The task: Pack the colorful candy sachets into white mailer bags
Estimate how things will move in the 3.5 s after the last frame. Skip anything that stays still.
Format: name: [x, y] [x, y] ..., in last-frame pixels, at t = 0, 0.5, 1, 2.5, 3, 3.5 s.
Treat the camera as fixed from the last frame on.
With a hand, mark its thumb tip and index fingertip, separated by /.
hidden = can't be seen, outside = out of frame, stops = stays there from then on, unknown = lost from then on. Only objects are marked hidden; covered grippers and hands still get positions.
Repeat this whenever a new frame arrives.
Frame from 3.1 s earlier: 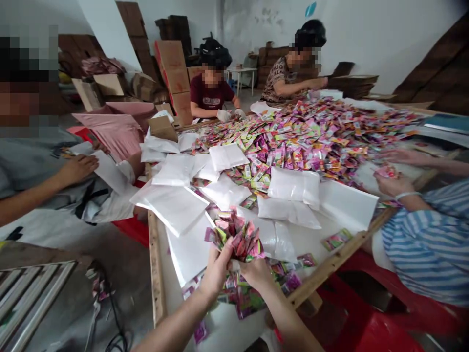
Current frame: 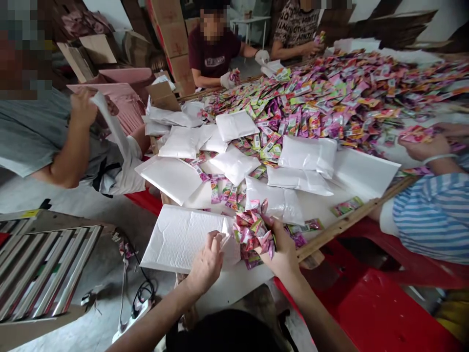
bunch of colorful candy sachets: [253, 231] [230, 255] hidden [214, 232] hidden hidden
white bubble mailer bag: [185, 240] [180, 230] [174, 234] [167, 216] [171, 208] [182, 202]
left hand: [219, 253]/[226, 239] [215, 237]/[214, 238] [205, 243]/[209, 241] [206, 230]/[208, 224] [216, 237]/[221, 230] [214, 253]/[201, 249]
right hand: [260, 238]/[263, 217] [237, 257]/[230, 241] unknown

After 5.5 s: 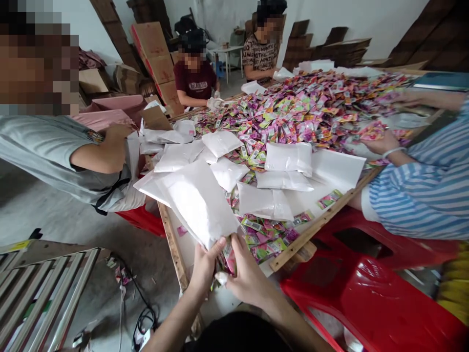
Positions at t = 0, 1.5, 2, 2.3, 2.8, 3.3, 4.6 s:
bunch of colorful candy sachets: [229, 256] hidden hidden outside [210, 292] [201, 226] hidden
white bubble mailer bag: [196, 200] hidden hidden [226, 288] [208, 259] [210, 237] [242, 284]

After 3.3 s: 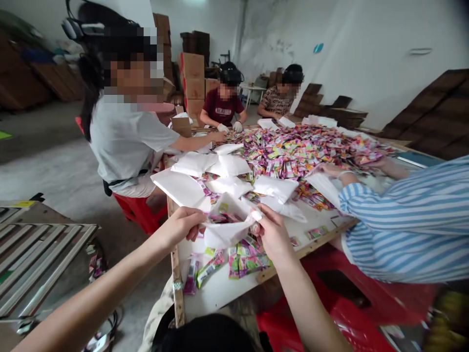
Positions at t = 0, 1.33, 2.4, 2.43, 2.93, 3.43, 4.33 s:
white bubble mailer bag: [229, 225] [250, 266] [221, 279] [221, 279] [220, 269] [222, 284] [222, 271]
thin adhesive backing strip: hidden [284, 279] [245, 214] [245, 214] hidden hidden hidden
left hand: [208, 218]/[200, 238] [225, 230]/[225, 238] [216, 230]/[217, 220] [216, 231]/[217, 221] [211, 236]/[212, 233] [216, 243]/[214, 247] [215, 255]/[215, 248]
right hand: [255, 213]/[260, 225] [242, 196]/[247, 208] [217, 218]/[215, 214] [214, 216]/[212, 213] outside/[280, 328] [237, 245]/[236, 247] [249, 254]/[242, 247]

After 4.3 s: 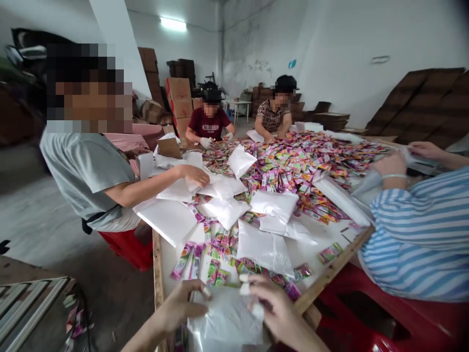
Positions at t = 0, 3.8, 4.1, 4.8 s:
white bubble mailer bag: [224, 321] [236, 194] stops
heap of colorful candy sachets: hidden hidden [253, 226] [247, 264]

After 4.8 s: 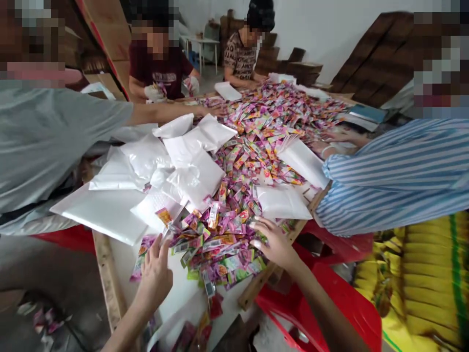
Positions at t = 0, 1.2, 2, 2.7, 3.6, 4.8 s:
white bubble mailer bag: [282, 202] [281, 184] [198, 121] stops
handful of orange and pink candy sachets: hidden hidden hidden [159, 220] [176, 243] [116, 258]
handful of pink and purple candy sachets: hidden hidden hidden [221, 241] [216, 220] [243, 221]
left hand: [165, 269]/[171, 242] [186, 328]/[197, 320] [181, 231]/[185, 226] [164, 224]/[161, 221] [181, 246]/[177, 242] [134, 256]/[124, 251]
right hand: [254, 242]/[250, 227] [293, 184]/[289, 175] [226, 202]/[213, 206] [225, 244]/[224, 235] [215, 230]/[213, 224] [233, 231]/[233, 226]

